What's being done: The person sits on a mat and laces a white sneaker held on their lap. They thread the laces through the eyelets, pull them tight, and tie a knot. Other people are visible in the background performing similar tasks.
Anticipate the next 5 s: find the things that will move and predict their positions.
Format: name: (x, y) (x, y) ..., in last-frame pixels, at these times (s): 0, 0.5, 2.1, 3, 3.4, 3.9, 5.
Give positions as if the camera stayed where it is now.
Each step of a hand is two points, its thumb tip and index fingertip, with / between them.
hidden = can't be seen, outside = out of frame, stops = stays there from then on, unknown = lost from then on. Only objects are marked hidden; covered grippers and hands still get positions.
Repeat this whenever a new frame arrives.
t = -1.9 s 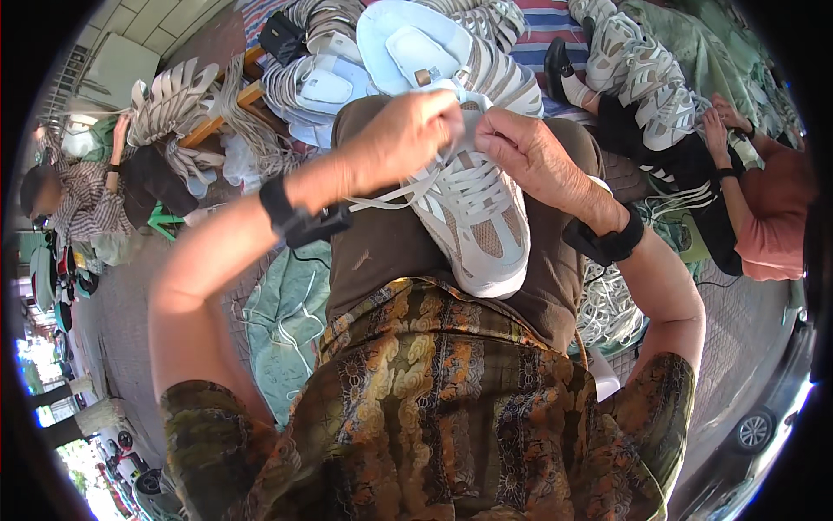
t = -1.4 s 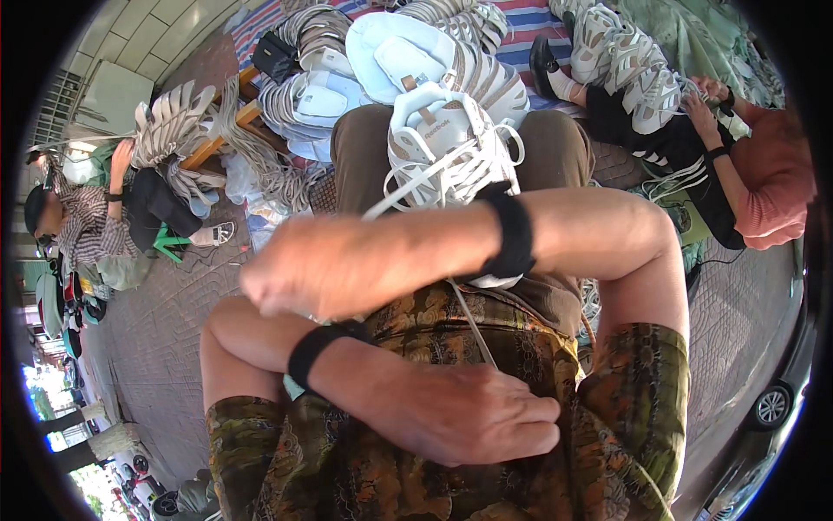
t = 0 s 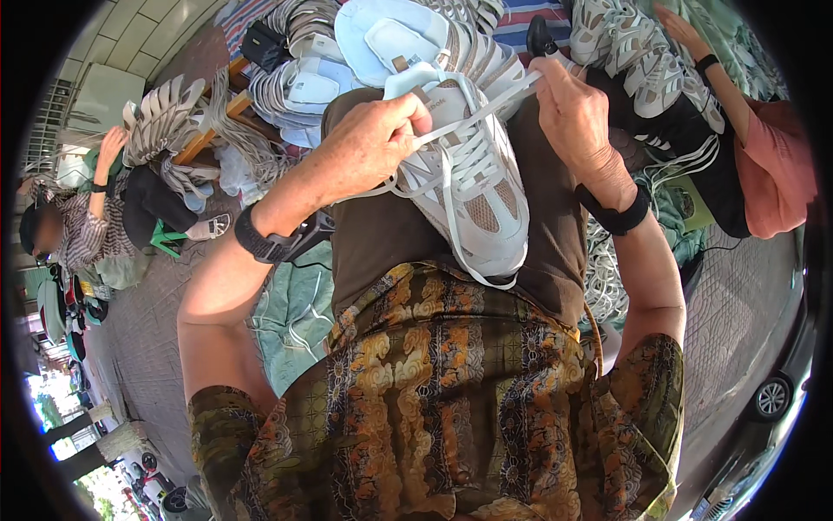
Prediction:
white shoelace: (465, 154) (457, 144) (448, 154) (465, 153) (455, 149) (441, 151) (458, 149)
left hand: (415, 139)/(416, 132) (316, 171)/(325, 157) (413, 134)/(420, 114) (431, 133)/(428, 125) (412, 131)/(420, 130) (360, 140)/(365, 136) (435, 180)/(428, 178)
right hand: (539, 79)/(535, 70) (519, 108)/(515, 113) (493, 151)/(472, 140) (498, 115)/(500, 108) (495, 134)/(501, 132) (496, 135)/(498, 131) (486, 126)/(479, 129)

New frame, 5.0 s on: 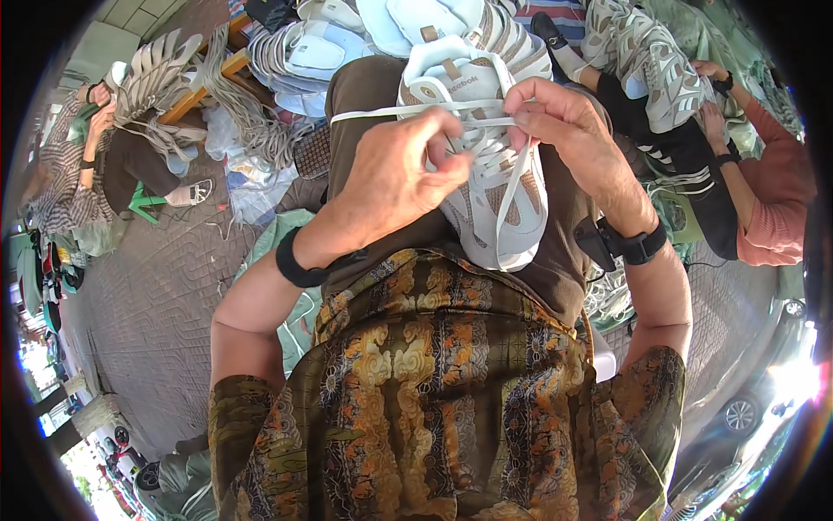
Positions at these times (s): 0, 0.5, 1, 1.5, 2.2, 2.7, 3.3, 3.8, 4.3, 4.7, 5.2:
white shoelace: (484, 133) (492, 129) (489, 118) (487, 121) (484, 126) (484, 123) (488, 119) (482, 118) (480, 119) (477, 116) (473, 124)
left hand: (454, 163)/(447, 160) (454, 159)/(441, 155) (437, 145)/(443, 134) (442, 133)/(443, 106) (423, 112)/(430, 92) (418, 114)/(420, 97) (402, 118)/(400, 108) (256, 178)/(270, 157) (212, 220)/(210, 219) (220, 221)/(217, 219) (220, 226)/(222, 221)
right hand: (518, 114)/(508, 115) (529, 96)/(524, 103) (676, 70)/(667, 62) (646, 35)/(640, 30) (506, 89)/(515, 82) (535, 84)/(539, 83) (588, 77)/(584, 65) (662, 107)/(659, 100) (703, 171)/(703, 162) (694, 171)/(695, 161) (549, 83)/(545, 81)

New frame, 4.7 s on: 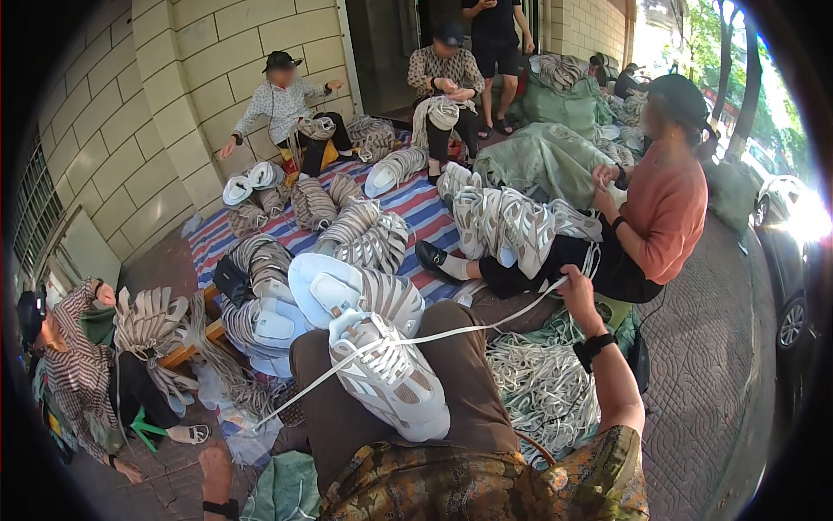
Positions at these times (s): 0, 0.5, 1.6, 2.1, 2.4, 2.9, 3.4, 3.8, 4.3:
white shoelace: (387, 352) (389, 358) (385, 358) (384, 359) (385, 360) (386, 364) stops
left hand: (225, 454)/(223, 452) (226, 458)/(226, 455) (345, 352)/(344, 348) (350, 363)/(351, 359) (351, 363)/(352, 357) (351, 363)/(353, 349) (345, 368)/(351, 355) (343, 376)/(345, 366) (342, 375)/(350, 366)
right hand: (565, 278)/(562, 272) (412, 313)/(410, 312) (399, 327)/(398, 326) (403, 328)/(398, 327) (404, 328)/(398, 328) (400, 329)/(392, 326) (389, 340)/(369, 328) (393, 346)/(369, 334) (386, 341)/(381, 336)

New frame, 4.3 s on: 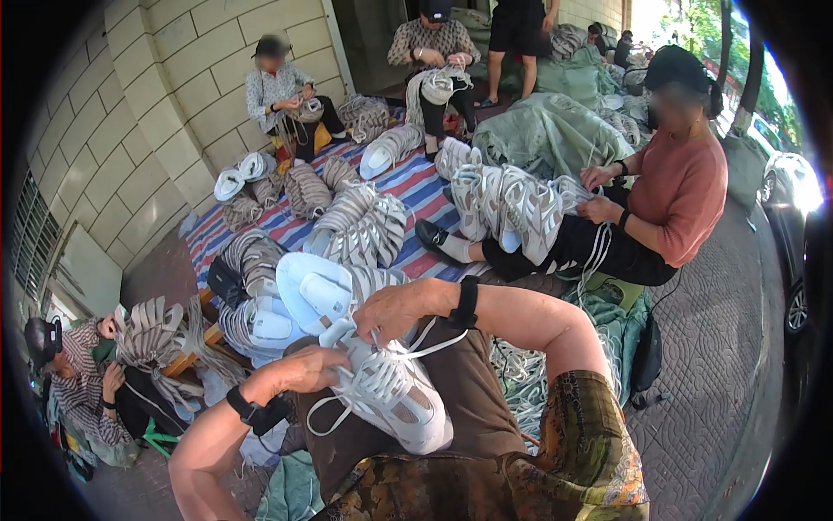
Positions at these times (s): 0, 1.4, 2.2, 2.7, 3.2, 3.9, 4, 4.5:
white and beige sneaker: (391, 388) (376, 405) (393, 385) (390, 387) stops
white shoelace: (381, 373) (366, 407) (380, 365) (379, 365) (372, 368) (368, 374) (372, 372) (380, 367)
left hand: (340, 382)/(349, 372) (462, 493)/(472, 479) (350, 366)/(344, 351) (347, 351)/(344, 353) (313, 387)/(313, 397) (274, 433)/(287, 430) (288, 427)/(293, 416) (354, 363)/(344, 354)
right hand: (385, 344)/(380, 339) (267, 422)/(272, 415) (415, 360)/(406, 348) (420, 324)/(418, 316) (397, 324)/(399, 326) (386, 340)/(388, 336) stops

